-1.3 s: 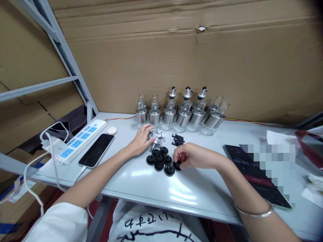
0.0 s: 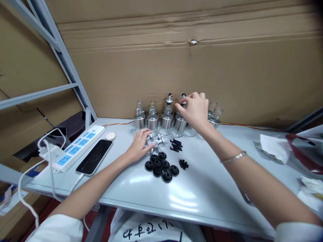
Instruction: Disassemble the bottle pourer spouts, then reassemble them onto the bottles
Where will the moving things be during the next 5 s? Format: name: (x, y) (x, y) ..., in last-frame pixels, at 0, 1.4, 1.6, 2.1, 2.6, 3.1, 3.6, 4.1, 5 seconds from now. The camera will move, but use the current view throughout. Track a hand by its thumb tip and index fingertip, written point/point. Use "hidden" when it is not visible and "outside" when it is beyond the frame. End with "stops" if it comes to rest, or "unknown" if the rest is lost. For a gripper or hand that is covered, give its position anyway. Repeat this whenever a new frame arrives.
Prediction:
glass bottle with steel sleeve: (169, 110) (176, 118) (175, 131) (182, 129) (173, 120) (168, 118) (166, 116) (167, 111) (167, 111)
silver pourer spout body: (170, 99) (188, 73) (171, 92) (163, 98) (148, 100) (148, 113) (151, 115) (154, 118) (165, 149)
black spout lever: (170, 95) (192, 60) (171, 82) (159, 94) (144, 93) (146, 108) (148, 112) (155, 123) (169, 149)
round black stopper: (169, 104) (182, 88) (171, 103) hidden hidden hidden hidden hidden hidden
left hand: (154, 144)/(153, 133) (167, 92)/(168, 81) (171, 91)/(172, 83) (165, 98)/(163, 98) (149, 98)/(146, 98) (149, 112)/(148, 113) (151, 117)/(151, 115) (154, 121)/(157, 116) (166, 152)/(169, 145)
right hand: (177, 104)/(180, 106) (185, 79)/(175, 90) (173, 94)/(166, 107) (163, 102)/(165, 114) (178, 96)/(178, 99) (170, 105)/(173, 108) (163, 111)/(166, 110) (150, 126)/(153, 115) (165, 153)/(169, 152)

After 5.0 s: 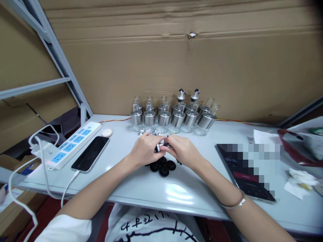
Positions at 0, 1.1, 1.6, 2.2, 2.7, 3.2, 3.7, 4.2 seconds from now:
silver pourer spout body: (161, 145) (158, 137) (156, 136) (162, 142) (162, 143) (162, 141) (159, 138) (158, 138)
black spout lever: (166, 144) (179, 136) (176, 140) hidden hidden hidden hidden hidden
left hand: (163, 147)/(166, 141) (159, 138)/(161, 137) (156, 135)/(158, 134) (163, 145)/(164, 145) (164, 145)/(165, 145) (164, 143)/(166, 141) (161, 140)/(159, 140) (161, 139)/(159, 140)
right hand: (162, 148)/(165, 148) (182, 135)/(179, 136) (178, 140)/(177, 142) (163, 143)/(163, 146) (164, 142)/(166, 147) (164, 138)/(164, 147) (173, 142)/(178, 147) (176, 153)/(176, 156)

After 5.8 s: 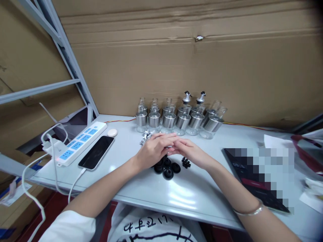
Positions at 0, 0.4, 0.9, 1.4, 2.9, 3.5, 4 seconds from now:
silver pourer spout body: (171, 145) (170, 142) (170, 142) (167, 142) (164, 141) (163, 140) (160, 140)
left hand: (172, 149)/(176, 145) (170, 147)/(175, 138) (164, 144)/(177, 137) (173, 146)/(173, 137) (173, 149)/(174, 137) (170, 147)/(173, 138) (167, 146)/(169, 140)
right hand: (172, 140)/(164, 145) (174, 142)/(175, 141) (171, 139)/(171, 140) (169, 140)/(170, 140) (170, 140)/(173, 143) (168, 143)/(170, 145) (169, 147)/(168, 145)

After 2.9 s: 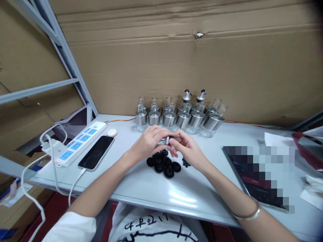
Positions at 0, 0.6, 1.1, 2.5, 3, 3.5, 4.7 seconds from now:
silver pourer spout body: (165, 141) (163, 139) (160, 139) (157, 135) (157, 135) hidden hidden
round black stopper: hidden (170, 139) (170, 142) (174, 154) (172, 158) stops
round black stopper: (150, 162) (150, 162) (150, 162) (150, 162) (150, 162) (142, 160) (149, 156)
left hand: (173, 148)/(174, 136) (170, 146)/(173, 137) (167, 145)/(169, 139) (158, 140)/(157, 131) (157, 140)/(157, 131) (149, 154)/(148, 144) (151, 167)/(153, 154)
right hand: (170, 139)/(173, 142) (168, 142)/(170, 144) (169, 146)/(168, 144) (181, 154)/(171, 154) (177, 162)/(173, 155) (178, 166)/(176, 159) (172, 176)/(164, 154)

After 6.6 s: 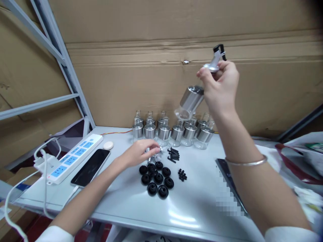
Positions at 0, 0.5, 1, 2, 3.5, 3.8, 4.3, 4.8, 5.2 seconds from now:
glass bottle with steel sleeve: (191, 101) (173, 135) (169, 136) (172, 140) (181, 126) (179, 125) stops
silver pourer spout body: (214, 63) (176, 109) (165, 120) (167, 119) (152, 135) (153, 137) (155, 141) (156, 134) (154, 132)
black spout lever: (220, 50) (175, 101) (160, 113) (163, 115) hidden hidden hidden hidden hidden
left hand: (159, 149)/(159, 150) (171, 113)/(169, 113) (168, 112)/(159, 119) (167, 118)/(160, 119) (157, 134)/(148, 135) (158, 136)/(151, 135) (161, 139)/(155, 141) (159, 139)/(158, 137) (156, 135)/(149, 138)
right hand: (202, 69)/(206, 65) (170, 117)/(169, 109) (159, 125)/(159, 111) (159, 124)/(163, 110) (177, 115)/(182, 114) (174, 118)/(177, 119) (174, 119)/(177, 121) (171, 119)/(174, 120) (158, 128)/(160, 122)

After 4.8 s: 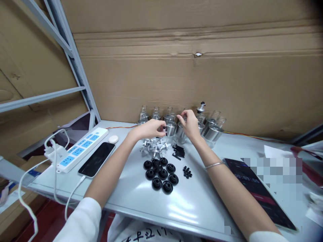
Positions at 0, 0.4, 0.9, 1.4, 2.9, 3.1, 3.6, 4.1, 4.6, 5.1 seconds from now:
silver pourer spout body: (163, 130) (161, 127) (165, 141) (170, 144) (163, 136) (165, 138) (165, 142) stops
black spout lever: hidden hidden (168, 140) (173, 142) (181, 147) (180, 147) (180, 147) hidden hidden hidden
left hand: (165, 134)/(164, 133) (162, 131)/(154, 133) (172, 157)/(165, 146) (165, 153)/(162, 148) (167, 138)/(158, 141) (168, 141)/(160, 142) (166, 146)/(161, 148) (167, 151)/(164, 149) stops
right hand: (178, 115)/(181, 116) (164, 124)/(167, 117) (166, 143)/(168, 138) (170, 147)/(174, 150) (183, 146)/(185, 154) (183, 144)/(183, 148) (191, 159)/(189, 161) (179, 150)/(179, 152) (169, 155)/(170, 155) (181, 148)/(183, 151)

